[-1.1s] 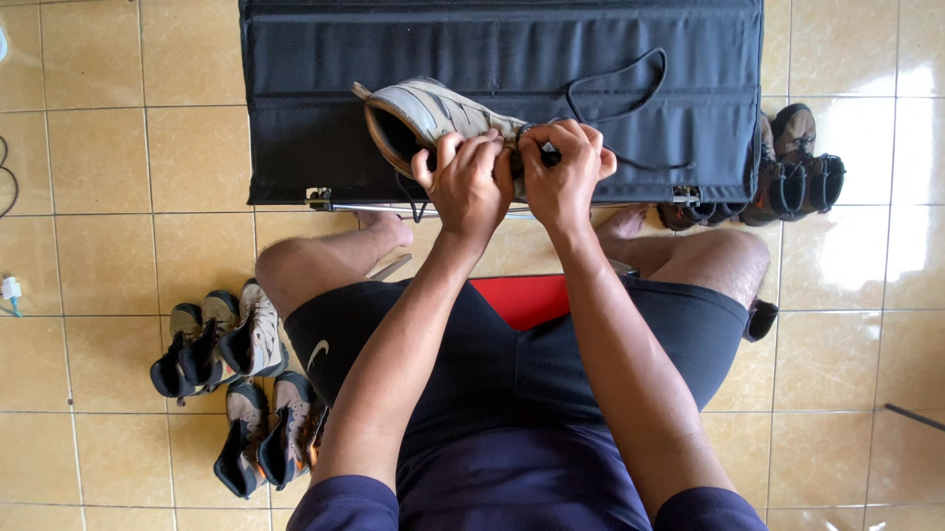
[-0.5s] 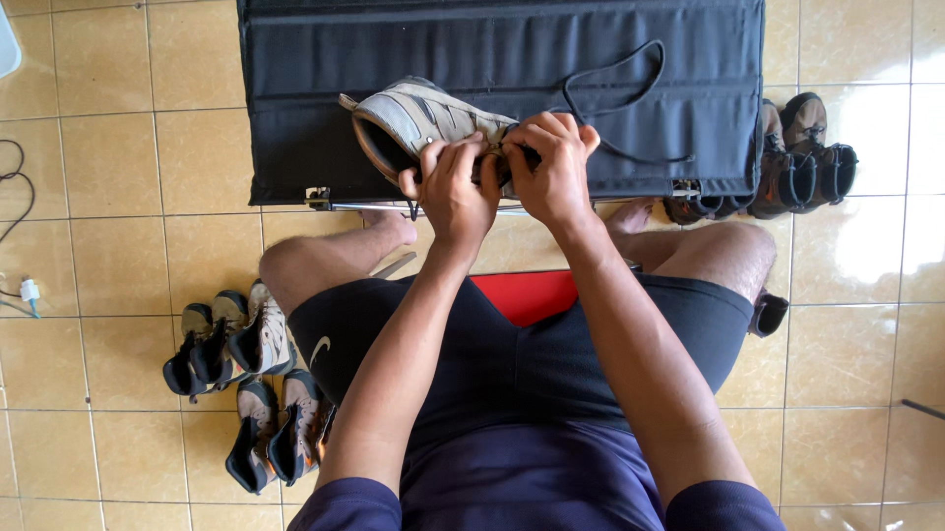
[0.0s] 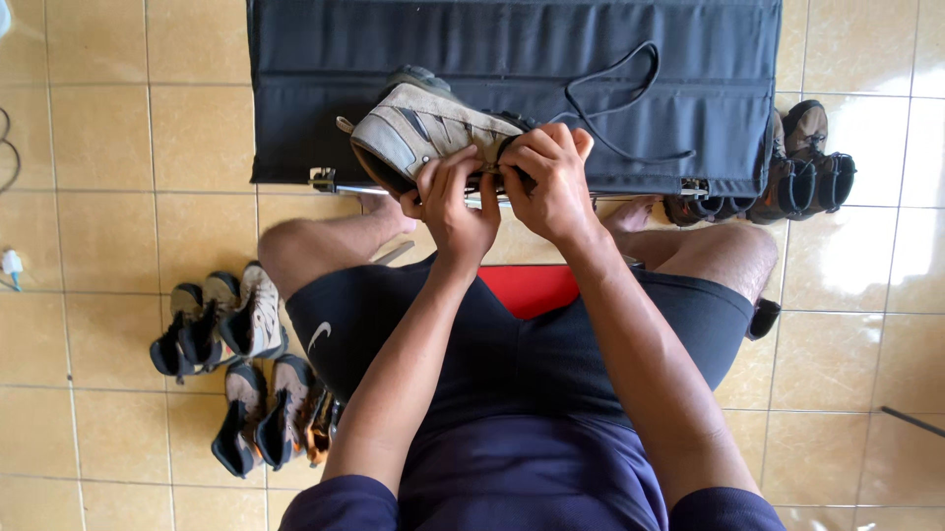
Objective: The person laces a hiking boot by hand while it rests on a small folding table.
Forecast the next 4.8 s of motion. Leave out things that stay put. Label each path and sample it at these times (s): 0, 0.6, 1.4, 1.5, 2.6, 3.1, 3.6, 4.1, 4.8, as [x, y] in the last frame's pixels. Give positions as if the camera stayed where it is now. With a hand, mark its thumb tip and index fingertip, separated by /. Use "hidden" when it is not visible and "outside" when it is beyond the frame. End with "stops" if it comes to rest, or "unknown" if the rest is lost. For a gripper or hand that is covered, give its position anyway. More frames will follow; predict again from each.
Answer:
black shoelace: [576, 106] [548, 110] [548, 111] [547, 110] [552, 108] [547, 102] [553, 104] [549, 95] [543, 100]
left hand: [485, 169]/[480, 168] [484, 169]/[480, 169] [489, 170]/[481, 167] [490, 169]/[483, 165] [501, 158]/[493, 150] [500, 156]/[489, 147] [488, 156]/[484, 138] [494, 150]/[498, 144] [489, 147]/[495, 144]
right hand: [501, 167]/[503, 170] [496, 170]/[496, 169] [499, 164]/[501, 166] [501, 163]/[501, 164] [512, 161]/[516, 160] [521, 145]/[512, 146] [517, 144]/[511, 142] [522, 151]/[511, 146] [507, 142]/[506, 148]

